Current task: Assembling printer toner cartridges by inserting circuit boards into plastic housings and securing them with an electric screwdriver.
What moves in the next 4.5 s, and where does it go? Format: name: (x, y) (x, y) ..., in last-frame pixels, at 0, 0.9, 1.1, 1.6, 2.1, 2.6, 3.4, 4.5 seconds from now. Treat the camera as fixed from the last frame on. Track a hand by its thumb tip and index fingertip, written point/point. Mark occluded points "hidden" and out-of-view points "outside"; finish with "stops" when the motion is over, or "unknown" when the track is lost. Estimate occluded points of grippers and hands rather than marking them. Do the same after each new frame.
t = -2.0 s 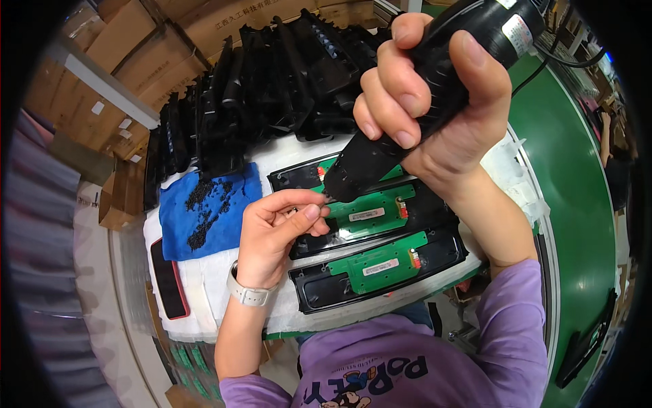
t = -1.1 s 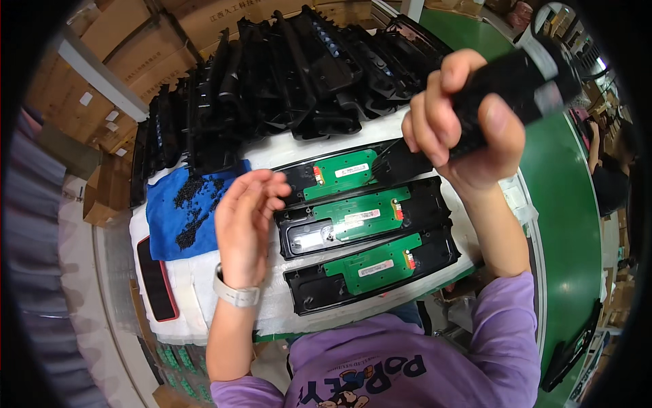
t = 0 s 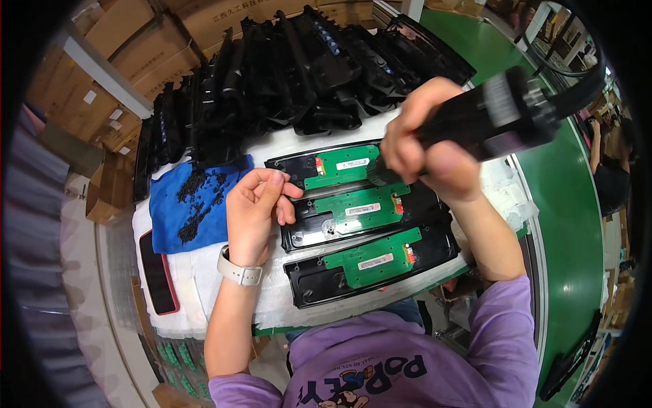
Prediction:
black electric screwdriver: (464, 128) (471, 146) (487, 125) (473, 97) (458, 95) (490, 150) (481, 172) (474, 160)
left hand: (278, 171)/(289, 179) (342, 210)/(342, 213) (307, 189)/(317, 188) (233, 166)/(250, 165) (255, 174)/(258, 167) (327, 207)/(334, 196) (334, 216)/(345, 213) (341, 219)/(350, 221)
right hand: (432, 155)/(411, 114) (539, 123)/(478, 92) (532, 95)/(486, 71) (445, 90)/(429, 79) (414, 114)/(414, 104) (561, 145)/(508, 96) (556, 191)/(501, 137) (549, 143)/(494, 100)

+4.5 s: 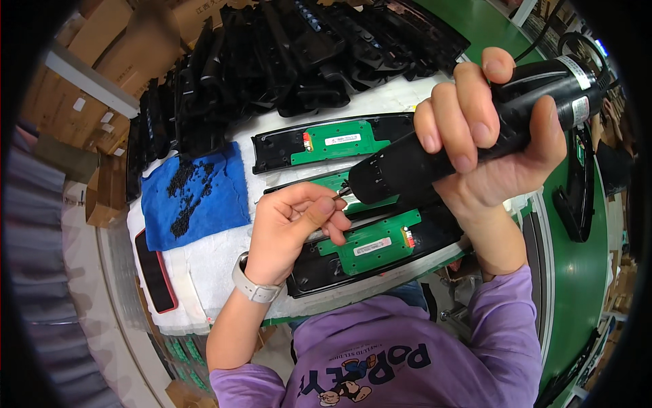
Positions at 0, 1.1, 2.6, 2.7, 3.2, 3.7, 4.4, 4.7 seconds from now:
black electric screwdriver: (474, 130) (445, 70) (463, 116) (456, 111) (334, 35) (299, 59) (298, 62) (268, 95)
left hand: (332, 202)/(342, 204) (325, 198)/(325, 194) (330, 207)/(328, 192) (330, 204)/(328, 191) (288, 178)/(269, 140) (284, 174)/(282, 158) (282, 175)/(285, 162) (282, 175)/(281, 155)
right hand: (559, 111)/(492, 59) (413, 67)/(390, 61) (534, 88)/(465, 56) (515, 69)/(460, 47) (299, 33)/(276, 38) (246, 108)/(250, 91) (243, 122)/(248, 97) (232, 173)/(227, 148)

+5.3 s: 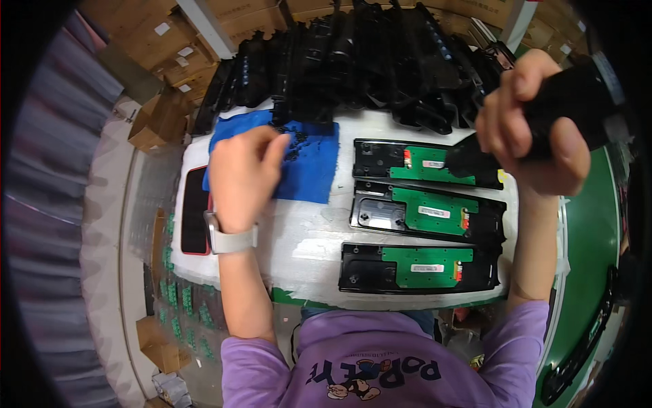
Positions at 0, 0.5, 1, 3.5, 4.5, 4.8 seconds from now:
black electric screwdriver: (538, 117) (532, 136) (516, 161) (544, 164) (495, 176) (486, 153)
left hand: (287, 139)/(277, 144) (213, 204)/(185, 195) (249, 176)/(226, 161) (388, 217)/(385, 219) (398, 230)/(388, 222) (375, 220)/(369, 219)
right hand: (572, 137)/(520, 78) (518, 178)/(491, 104) (519, 193)/(494, 122) (577, 154)/(574, 162) (557, 140)/(513, 98) (542, 91)/(500, 82)

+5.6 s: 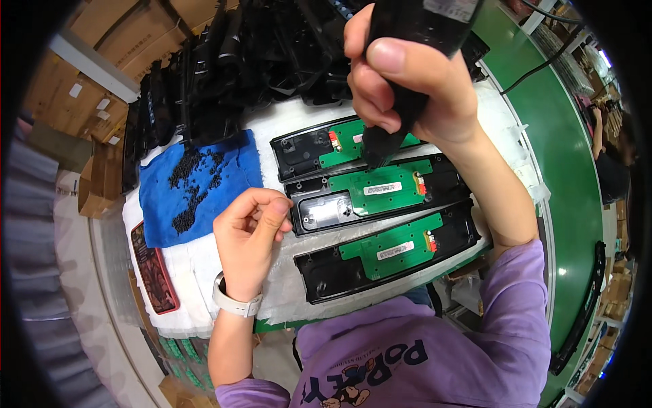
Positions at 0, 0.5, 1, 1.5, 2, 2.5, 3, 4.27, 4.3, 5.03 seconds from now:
black electric screwdriver: (413, 56) (396, 59) (453, 80) (450, 93) (425, 105) (411, 99) (400, 66) (299, 74) (300, 74) (449, 89)
left hand: (286, 200)/(287, 203) (296, 198)/(300, 200) (274, 189)/(285, 197) (304, 204)/(304, 207) (302, 206)/(316, 211) (261, 187)/(299, 179) (254, 202)/(259, 176) (269, 187)/(285, 196) (265, 186)/(284, 196) (299, 214)/(301, 202)
right hand: (367, 50)/(346, 49) (339, 95)/(349, 100) (495, 29)/(390, 23) (539, 47)/(430, 4) (511, 34)/(412, 5) (502, 15)/outside (405, 46)/(336, 45) (260, 163)/(271, 144) (264, 166)/(273, 147) (530, 45)/(401, 7)

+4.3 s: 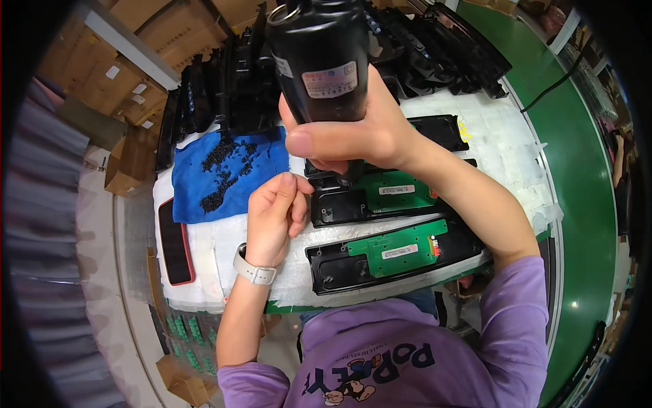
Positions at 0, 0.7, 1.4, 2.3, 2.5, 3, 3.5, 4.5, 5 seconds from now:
black electric screwdriver: (326, 82) (430, 96) (408, 108) (472, 92) (460, 95) (420, 89) (516, 141) (487, 153) (464, 111)
left hand: (291, 177)/(307, 188) (318, 205)/(321, 195) (328, 211)/(326, 195) (223, 188)/(215, 190) (215, 181)/(212, 182) (271, 158)/(281, 162) (352, 185)/(363, 186) (359, 205)/(367, 198) (338, 186)/(346, 178)
right hand: (292, 150)/(301, 138) (499, 54)/(396, 34) (453, 39)/(359, 45) (430, 92)/(406, 80) (415, 99)/(398, 85) (353, 146)/(376, 136) (609, 165)/(542, 73) (586, 151)/(509, 72) (421, 119)/(395, 100)

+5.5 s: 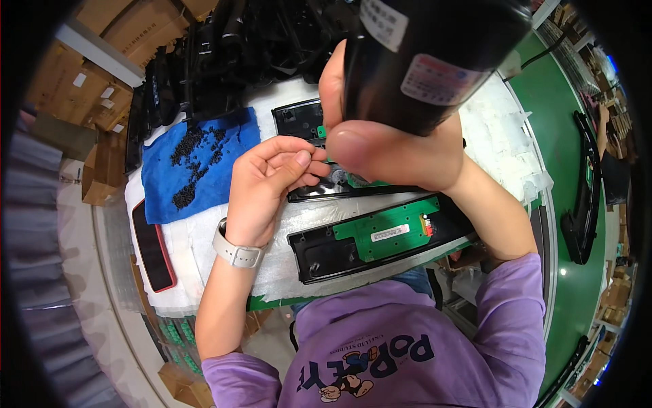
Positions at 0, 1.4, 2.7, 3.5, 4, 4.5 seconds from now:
black electric screwdriver: (418, 71) (499, 101) (465, 55) (485, 116) (483, 119) (508, 96)
left hand: (308, 151)/(313, 142) (345, 206)/(343, 198) (305, 164)/(306, 159) (335, 190)/(339, 179) (340, 198)/(339, 176) (330, 189)/(328, 183)
right hand: (328, 150)/(343, 114) (583, 74)/(486, 20) (425, 41)/(434, 61) (589, 109)/(512, 26) (577, 92)/(509, 36) (514, 98)/(449, 65)

